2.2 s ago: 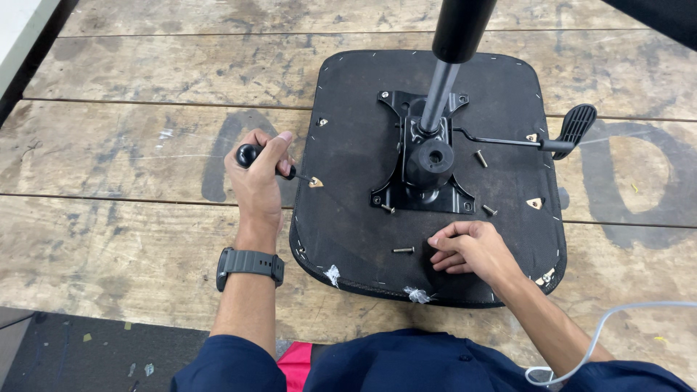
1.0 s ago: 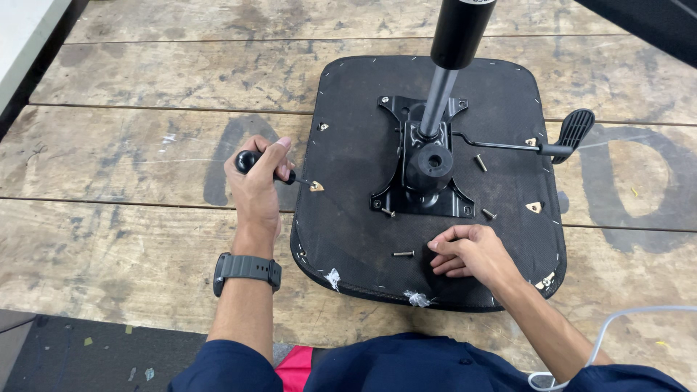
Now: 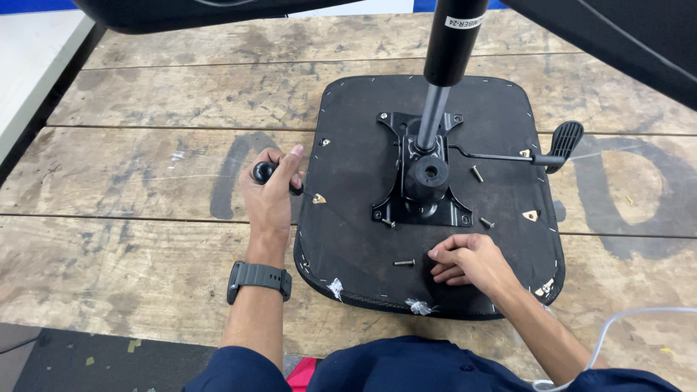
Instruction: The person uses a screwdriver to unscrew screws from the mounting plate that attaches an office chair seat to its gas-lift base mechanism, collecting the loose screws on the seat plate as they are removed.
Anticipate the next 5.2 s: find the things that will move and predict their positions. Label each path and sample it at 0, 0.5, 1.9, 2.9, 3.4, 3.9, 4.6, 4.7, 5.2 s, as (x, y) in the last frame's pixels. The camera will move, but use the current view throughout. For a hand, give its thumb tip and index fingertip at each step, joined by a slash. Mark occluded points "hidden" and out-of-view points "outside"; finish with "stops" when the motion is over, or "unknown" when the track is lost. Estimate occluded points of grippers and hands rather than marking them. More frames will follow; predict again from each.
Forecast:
left hand: (298, 150)/(289, 173) (303, 155)/(293, 177) (306, 158)/(300, 182) (311, 157)/(304, 179) (308, 155)/(300, 180) (305, 152)/(298, 177) (310, 152)/(302, 177) (310, 153)/(302, 177) (284, 142)/(296, 157)

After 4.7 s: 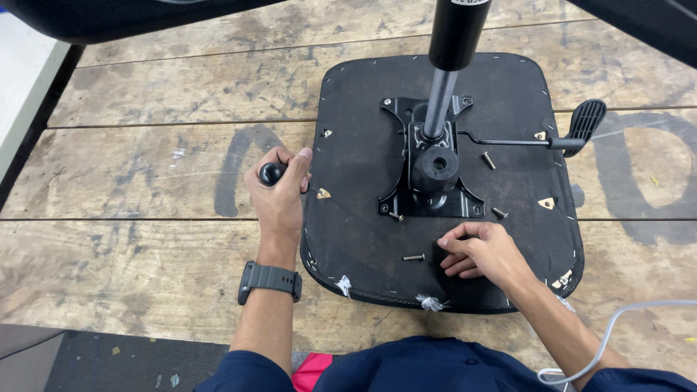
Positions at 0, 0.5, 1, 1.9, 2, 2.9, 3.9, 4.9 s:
black-handled screwdriver: (286, 180) (293, 174) (304, 164) (284, 171) (285, 168) (284, 158) (283, 166) (295, 164)
left hand: (307, 149)/(300, 176) (278, 141)/(293, 155) (308, 134)/(288, 143) (263, 125)/(278, 159) (260, 122)/(281, 152) (231, 109)/(263, 111) (230, 123)/(264, 131) (268, 113)/(284, 113)

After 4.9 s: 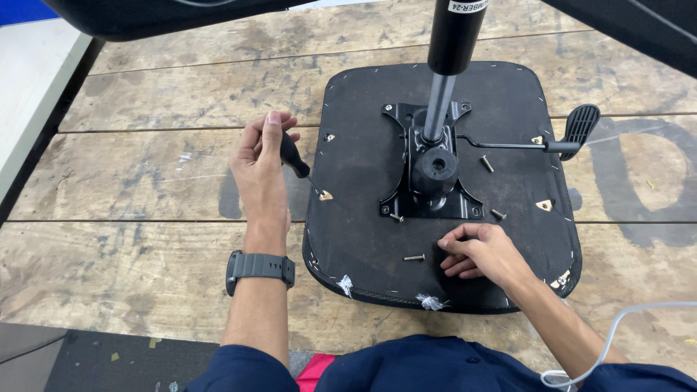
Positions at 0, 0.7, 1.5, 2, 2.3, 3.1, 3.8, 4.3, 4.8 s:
black-handled screwdriver: (297, 164) (327, 161) (312, 167) (307, 168) (305, 165) (294, 173) (300, 169) (300, 175) (296, 174)
left hand: (273, 115)/(288, 116) (324, 110)/(337, 110) (329, 116)/(312, 137) (315, 114)/(322, 139) (285, 125)/(309, 132) (289, 118)/(297, 147) (258, 126)/(294, 139) (307, 136)/(287, 150) (304, 128)/(305, 150)

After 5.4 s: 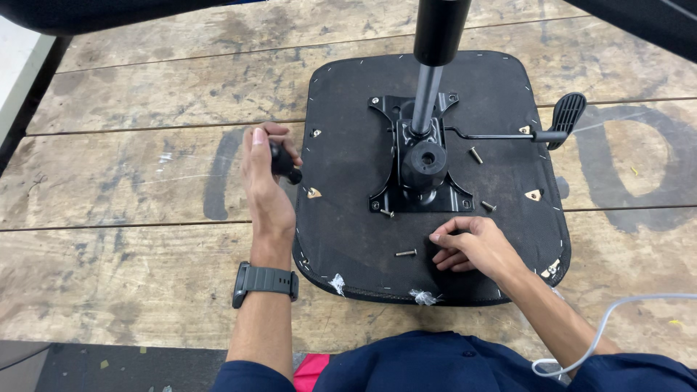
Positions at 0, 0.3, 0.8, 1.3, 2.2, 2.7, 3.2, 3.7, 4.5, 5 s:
black-handled screwdriver: (290, 171) (284, 168) (285, 177) (281, 173) (277, 183) (294, 178) (311, 185) (307, 186) (280, 159) (276, 168)
left hand: (256, 133)/(287, 139) (248, 127)/(276, 131) (275, 142)/(265, 150) (258, 119)/(277, 144) (248, 141)/(273, 170) (295, 141)/(296, 164) (330, 150)/(326, 183) (329, 149)/(322, 182) (266, 100)/(281, 135) (255, 114)/(274, 151)

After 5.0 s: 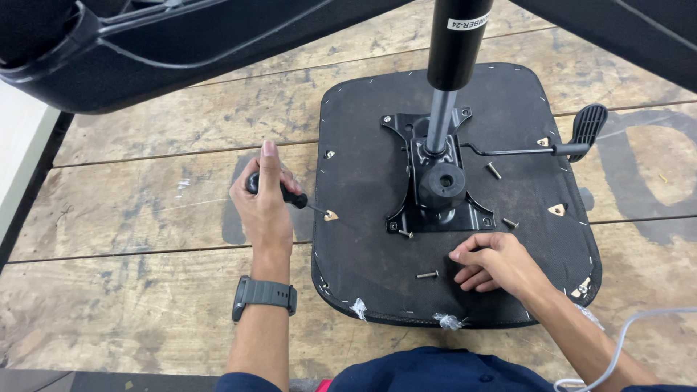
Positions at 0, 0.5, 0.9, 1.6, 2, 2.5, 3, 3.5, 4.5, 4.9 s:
black-handled screwdriver: (290, 196) (294, 207) (294, 211) (283, 212) (288, 206) (280, 211) (285, 210) (289, 208) (291, 212) (296, 214)
left hand: (267, 146)/(286, 179) (277, 164)/(293, 191) (274, 175)/(289, 204) (257, 172)/(274, 197) (260, 158)/(276, 188) (245, 170)/(261, 198) (259, 168)/(275, 192) (271, 168)/(283, 197) (280, 170)/(288, 201) (283, 174)/(294, 203)

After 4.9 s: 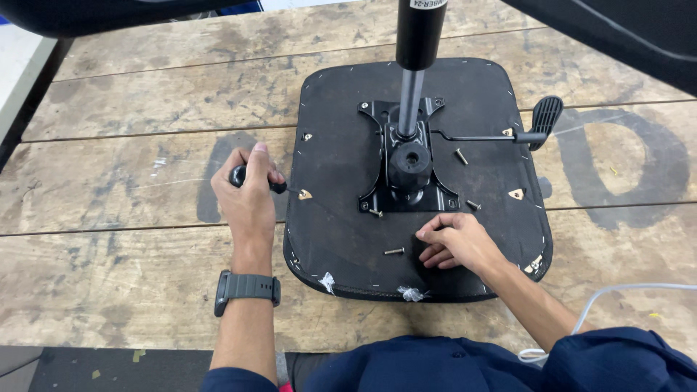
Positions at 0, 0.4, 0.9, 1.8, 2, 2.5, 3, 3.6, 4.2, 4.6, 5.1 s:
black-handled screwdriver: (270, 184) (268, 181) (266, 179) (262, 185) (265, 185) (269, 186) (266, 184) (272, 179) (298, 160) (279, 158) (287, 157)
left hand: (259, 144)/(268, 172) (256, 138)/(263, 169) (249, 133)/(260, 163) (239, 143)/(255, 169) (242, 143)/(257, 170) (254, 148)/(268, 175) (252, 146)/(265, 173) (252, 136)/(267, 147) (312, 129)/(291, 139) (283, 102)/(279, 120) (278, 113)/(275, 122)

